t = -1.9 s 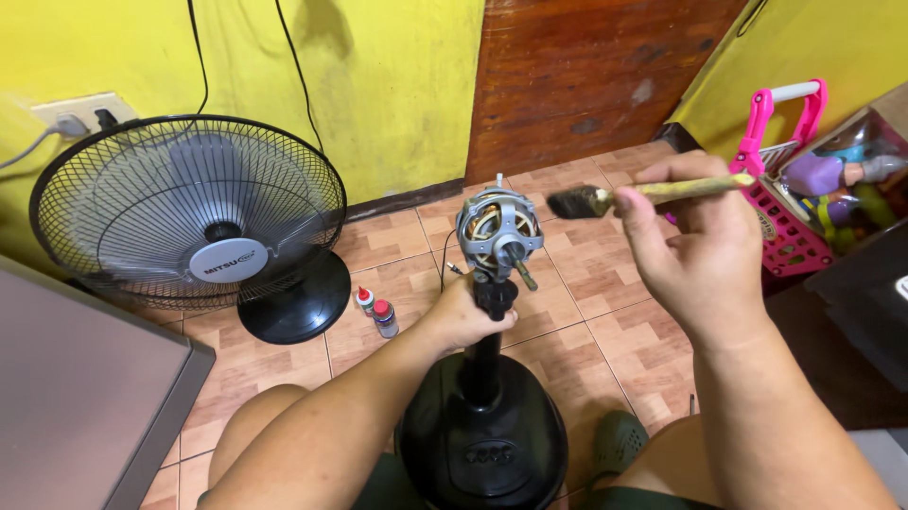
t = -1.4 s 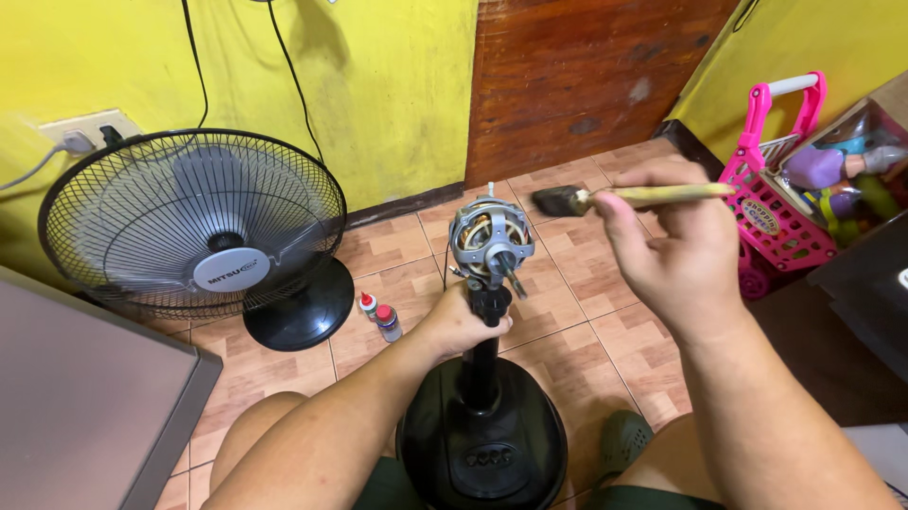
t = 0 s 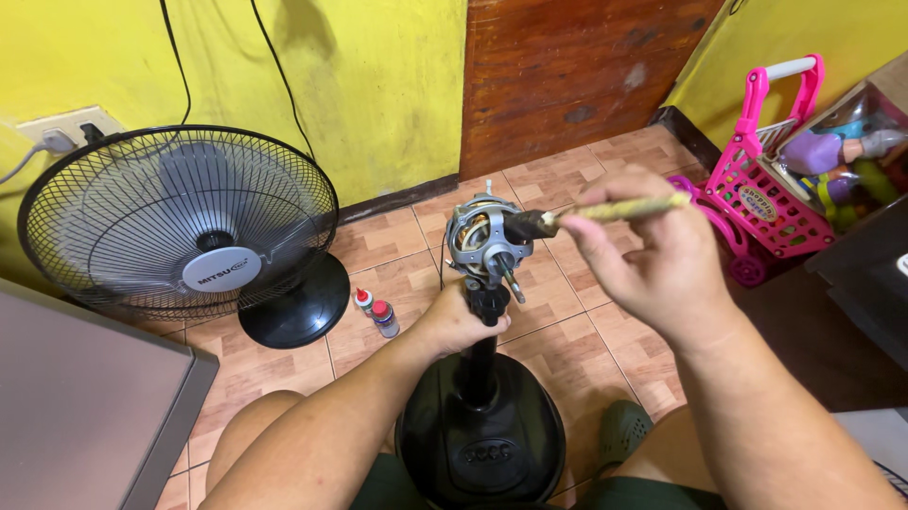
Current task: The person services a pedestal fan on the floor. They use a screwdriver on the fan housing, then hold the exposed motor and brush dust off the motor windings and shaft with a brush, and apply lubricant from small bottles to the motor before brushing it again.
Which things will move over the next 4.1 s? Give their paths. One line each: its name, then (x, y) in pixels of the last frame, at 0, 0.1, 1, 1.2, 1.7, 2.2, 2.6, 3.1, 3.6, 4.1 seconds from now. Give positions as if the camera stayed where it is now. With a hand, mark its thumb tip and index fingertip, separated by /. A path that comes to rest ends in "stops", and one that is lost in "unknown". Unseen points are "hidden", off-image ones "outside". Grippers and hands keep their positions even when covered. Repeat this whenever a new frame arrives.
black pedestal fan with exposed motor: (478, 360) (479, 360) (478, 333) (478, 321) (483, 314) (486, 310) (489, 324) (493, 330) stops
paintbrush with worn yellow handle: (596, 214) (596, 209) (620, 200) (574, 221) (554, 213) (552, 195) (559, 206) (568, 206) (570, 208) (584, 205)
left hand: (508, 323)/(504, 309) (509, 321)/(504, 308) (493, 300)/(488, 285) (492, 281)/(486, 268) (496, 262)/(492, 254) (503, 260)/(500, 254) (509, 272)/(503, 264) (514, 280)/(509, 272) (514, 285)/(509, 275) (513, 286)/(508, 281)
right hand: (568, 220)/(594, 198) (569, 219)/(594, 197) (595, 204)/(614, 184) (553, 227)/(568, 203) (542, 214)/(550, 195) (544, 198)/(552, 175) (548, 206)/(556, 193) (556, 213)/(562, 194) (560, 206)/(564, 195) (566, 202)/(573, 191)

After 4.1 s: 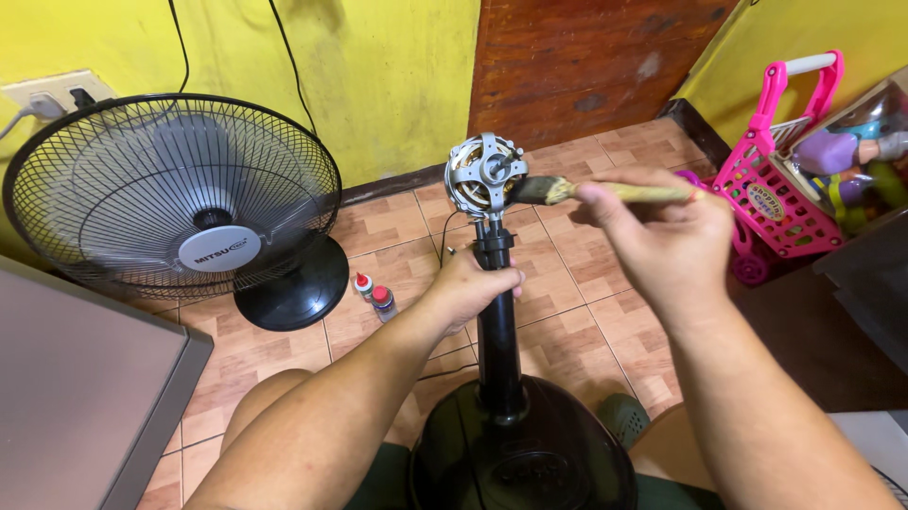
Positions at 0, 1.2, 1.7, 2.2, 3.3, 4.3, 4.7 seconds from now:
paintbrush with worn yellow handle: (604, 193) (606, 195) (587, 194) stops
right hand: (586, 188)/(594, 177) (582, 193)/(593, 179) (576, 206)/(582, 183) (576, 207)/(584, 183) (570, 208)/(575, 183) stops

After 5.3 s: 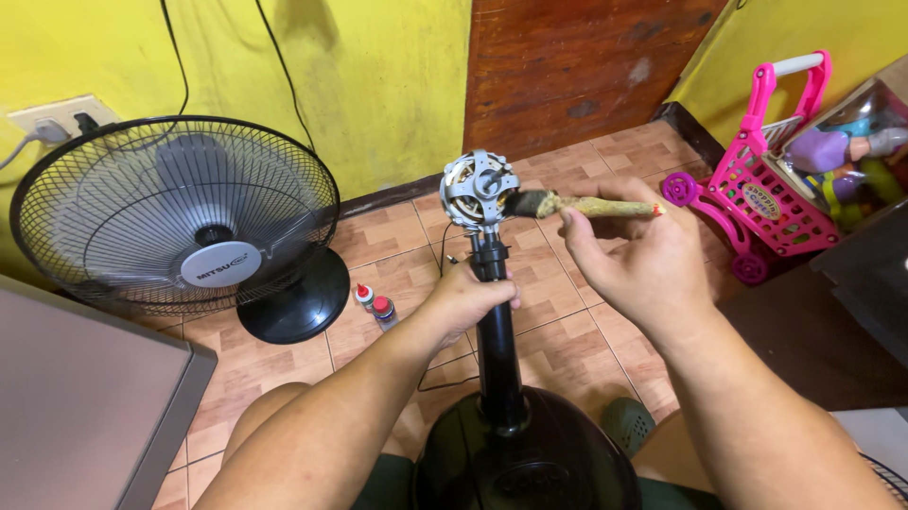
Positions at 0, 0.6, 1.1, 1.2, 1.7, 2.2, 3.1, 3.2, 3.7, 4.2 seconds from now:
black pedestal fan with exposed motor: (495, 331) (493, 326) (505, 310) (511, 319) (519, 352) stops
paintbrush with worn yellow handle: (583, 207) (586, 212) (582, 186) (585, 193) (589, 223) (587, 224) (590, 221) (586, 225) (590, 220) (583, 226)
left hand: (516, 288)/(512, 279) (509, 281)/(506, 271) (507, 253)/(509, 239) (519, 268)/(521, 254) (530, 305)/(535, 291) stops
right hand: (564, 217)/(575, 193) (570, 218)/(578, 196) (572, 199)/(589, 171) (569, 205)/(588, 176) (569, 232)/(586, 210) (563, 238)/(574, 215) (563, 228)/(585, 208) (565, 227)/(584, 204) (562, 233)/(575, 208) (560, 237)/(572, 212)

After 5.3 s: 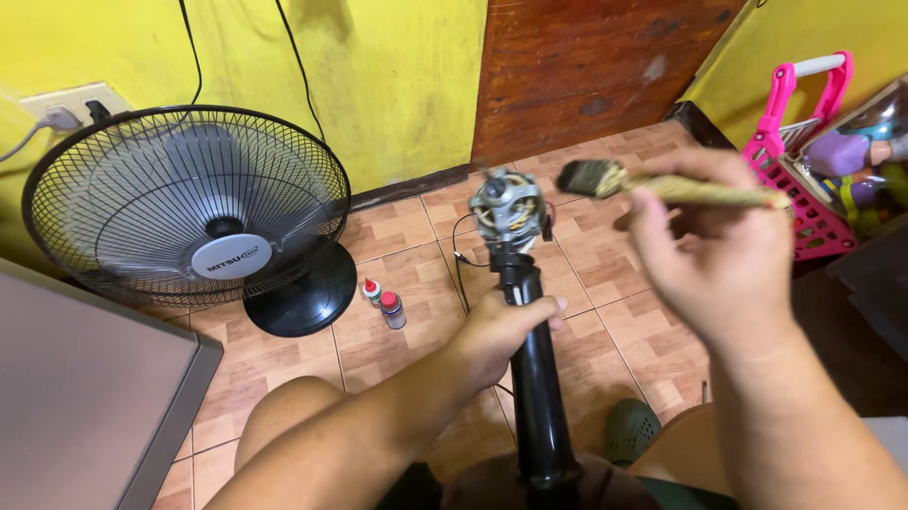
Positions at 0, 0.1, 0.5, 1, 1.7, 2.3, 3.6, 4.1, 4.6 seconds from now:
black pedestal fan with exposed motor: (535, 358) (532, 364) (525, 293) (450, 280) (407, 295) (399, 306) (398, 306) (397, 307) (377, 311)
paintbrush with worn yellow handle: (670, 190) (688, 177) (728, 212) (777, 347) (703, 303) (673, 298) (659, 320) (683, 311) (694, 310)
left hand: (558, 302)/(549, 294) (550, 299)/(542, 295) (549, 242)/(538, 218) (503, 259)/(510, 230) (469, 313)/(466, 294) (472, 326)/(488, 302) (469, 332)/(471, 312) (468, 334)/(471, 314) (471, 335)/(476, 320)
right hand: (630, 199)/(649, 171) (650, 185)/(670, 154) (716, 228)/(737, 177) (765, 354)/(799, 314) (676, 309)/(695, 281) (651, 307)/(660, 287) (639, 330)/(648, 311) (656, 318)/(665, 303) (678, 309)/(685, 301)

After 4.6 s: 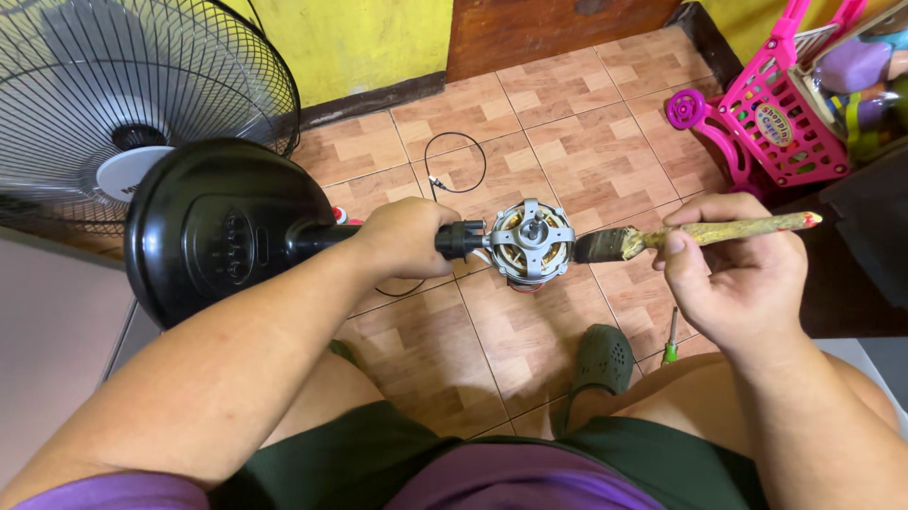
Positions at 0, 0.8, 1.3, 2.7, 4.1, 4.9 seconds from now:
paintbrush with worn yellow handle: (692, 235) (682, 236) (669, 245) (671, 295) (668, 289) (621, 325)
left hand: (444, 264)/(449, 247) (448, 276)/(455, 260) stops
right hand: (676, 234)/(684, 225) (674, 229)/(662, 234) (648, 252)/(636, 250) (619, 296)/(625, 281) (613, 295)/(619, 280) (591, 323)/(583, 295)

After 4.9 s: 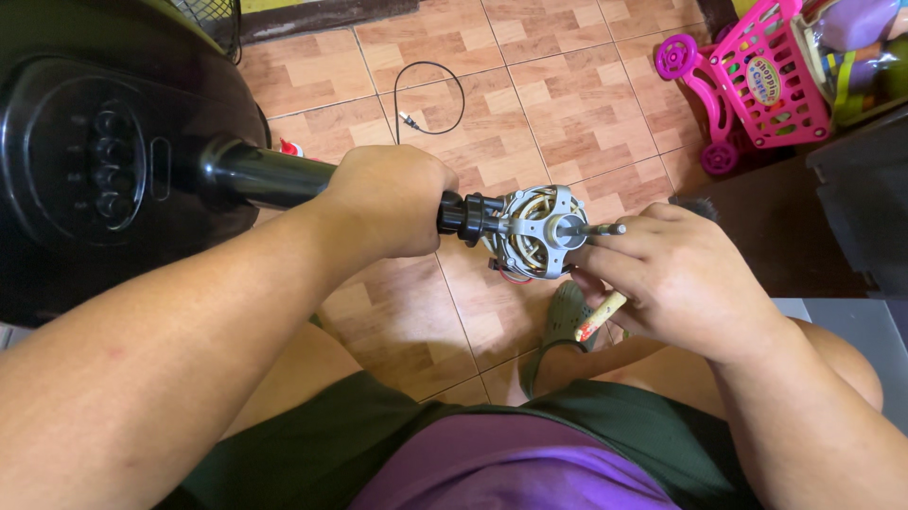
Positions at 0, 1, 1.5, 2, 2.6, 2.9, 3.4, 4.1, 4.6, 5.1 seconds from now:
black pedestal fan with exposed motor: (292, 181) (290, 184) (294, 183) (293, 181) (296, 183) (297, 190) (300, 191) (299, 187) (320, 166) (327, 177)
paintbrush with worn yellow handle: (619, 300) (670, 245) (663, 246) (660, 247) (660, 244) (661, 244) (655, 245) (669, 241) (808, 181) (761, 205)
left hand: (418, 232)/(434, 220) (425, 239)/(433, 219) (425, 227)/(434, 211) (423, 220)/(430, 207) (427, 225)/(431, 211) (424, 239)/(434, 224) (419, 244)/(435, 231) (425, 231)/(440, 216) (463, 206)/(461, 192) (463, 224)/(458, 213)
right hand: (584, 296)/(580, 267) (600, 254)/(607, 230) (599, 257)/(607, 232) (602, 257)/(605, 233) (598, 255)/(603, 233) (595, 257)/(604, 234) (595, 257)/(599, 236) (629, 250)/(618, 226) (882, 196)/(844, 161) (760, 201)/(757, 187)

